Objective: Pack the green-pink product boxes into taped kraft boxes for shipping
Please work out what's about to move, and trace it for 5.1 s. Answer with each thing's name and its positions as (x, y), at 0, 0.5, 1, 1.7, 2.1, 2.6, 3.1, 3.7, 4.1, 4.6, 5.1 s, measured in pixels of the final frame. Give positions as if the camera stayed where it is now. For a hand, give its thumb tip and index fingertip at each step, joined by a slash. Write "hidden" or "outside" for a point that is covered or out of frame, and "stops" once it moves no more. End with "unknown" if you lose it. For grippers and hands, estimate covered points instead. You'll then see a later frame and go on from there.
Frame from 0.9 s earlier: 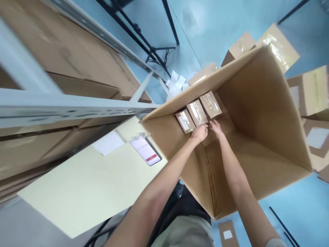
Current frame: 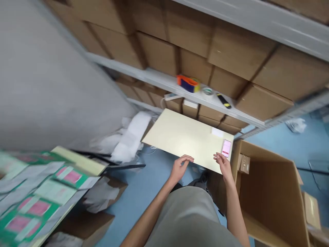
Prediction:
green-pink product box: hidden outside outside outside outside outside (25, 213) (136, 151) (162, 134) (167, 124) (166, 125)
left hand: (191, 159)/(193, 162) (83, 180)/(95, 178) outside outside outside outside (25, 235)/(31, 219) (130, 168)/(134, 153) (152, 141)/(152, 126) (165, 113)/(168, 109) unknown
right hand: (217, 155)/(215, 154) (121, 157)/(132, 153) (29, 181)/(50, 179) outside outside outside (14, 206)/(56, 179) (142, 141)/(151, 140) (172, 130)/(176, 134) (166, 137)/(176, 130) (162, 136)/(166, 135)

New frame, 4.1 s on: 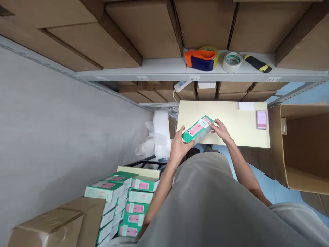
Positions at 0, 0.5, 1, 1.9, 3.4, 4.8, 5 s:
green-pink product box: (198, 130) (200, 119) (201, 120) (195, 112) (204, 117) (206, 117) (203, 116)
left hand: (192, 139)/(184, 125) (198, 108)/(194, 101) unknown
right hand: (208, 122)/(210, 124) (204, 132)/(208, 119) (204, 134)/(203, 130) (206, 119)/(206, 117) (206, 104)/(209, 95) (208, 103)/(209, 95) (206, 106)/(210, 94)

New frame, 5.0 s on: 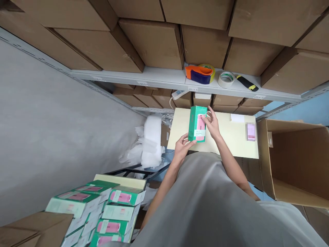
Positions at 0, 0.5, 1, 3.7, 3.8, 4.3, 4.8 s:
green-pink product box: (198, 124) (199, 126) (198, 127) (200, 124) (198, 123) (197, 124) (191, 144)
left hand: (196, 141)/(190, 133) (195, 143)/(191, 137) (197, 143)/(189, 137) (194, 134)/(193, 133) (190, 133)/(193, 133) (195, 139)/(189, 134) (178, 124)/(186, 129)
right hand: (202, 115)/(206, 105) (202, 117)/(206, 108) (199, 118)/(205, 108) (206, 112)/(207, 112) (207, 110)/(206, 110) (206, 109)/(203, 110) (196, 161)/(195, 154)

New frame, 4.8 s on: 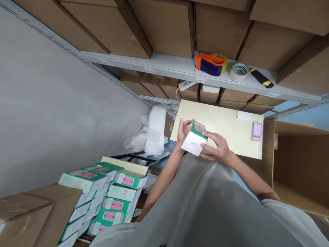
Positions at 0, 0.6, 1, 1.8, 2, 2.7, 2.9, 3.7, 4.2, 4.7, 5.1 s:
green-pink product box: (195, 138) (192, 128) (185, 118) (185, 109) stops
folding kraft box with white labels: hidden hidden hidden outside outside outside outside outside (113, 163) (215, 129) (215, 130)
left hand: (182, 116)/(191, 122) (183, 134)/(186, 135) (180, 122)/(181, 122) (156, 150)/(155, 148) (140, 166)/(137, 165) outside outside outside outside/(93, 228) (194, 136)/(192, 135) (202, 130)/(203, 128)
right hand: (198, 155)/(199, 149) (196, 120)/(197, 117) (186, 113)/(188, 109) (171, 138)/(172, 137) (158, 150)/(162, 149) outside outside outside (138, 189)/(148, 170) (235, 133)/(235, 132) (231, 140)/(231, 134)

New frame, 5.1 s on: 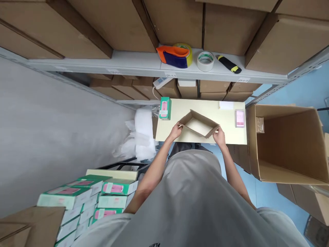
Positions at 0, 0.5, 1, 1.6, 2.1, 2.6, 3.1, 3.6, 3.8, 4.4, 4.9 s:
folding kraft box with white labels: (199, 124) (199, 123) (192, 118) (191, 115) (192, 118) (192, 118) (192, 117) (192, 116) (192, 116) (192, 116) (192, 120)
left hand: (183, 126)/(185, 123) (183, 120)/(182, 120) (175, 118)/(175, 120) (181, 121)/(179, 117) (183, 125)/(181, 120) (179, 121)/(179, 116) (179, 118)/(179, 118) (180, 114)/(182, 115) (179, 115)/(184, 115) (180, 113)/(184, 115) (181, 118)/(180, 118)
right hand: (213, 131)/(213, 126) (210, 128)/(213, 127) (204, 121)/(205, 120) (195, 127)/(199, 117) (201, 125)/(202, 119) (204, 119)/(203, 117) (204, 115)/(207, 118) (205, 111)/(199, 114) (205, 111)/(200, 113) (204, 110)/(200, 113) (204, 115)/(204, 117)

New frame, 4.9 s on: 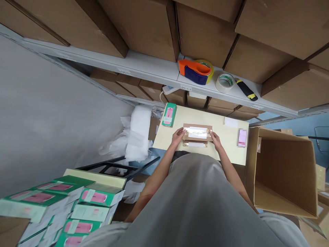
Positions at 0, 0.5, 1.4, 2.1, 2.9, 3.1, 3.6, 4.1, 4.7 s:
orange and blue tape dispenser: (195, 71) (195, 71) (193, 69) (203, 128) (203, 140) (204, 140) (207, 143) (200, 128) (195, 129)
left hand: (186, 130)/(184, 128) (188, 129)/(184, 124) (190, 85)/(191, 79) (197, 142)/(197, 138) (197, 145)/(195, 138) (197, 145)/(194, 143) (181, 138)/(179, 139) (178, 127)/(177, 128) (183, 129)/(182, 132)
right hand: (210, 131)/(208, 132) (208, 131)/(211, 129) (195, 80)/(197, 71) (198, 139)/(198, 130) (202, 151)/(203, 140) (204, 150)/(204, 140) (207, 153)/(210, 148) (200, 133)/(206, 132) (196, 134)/(200, 133)

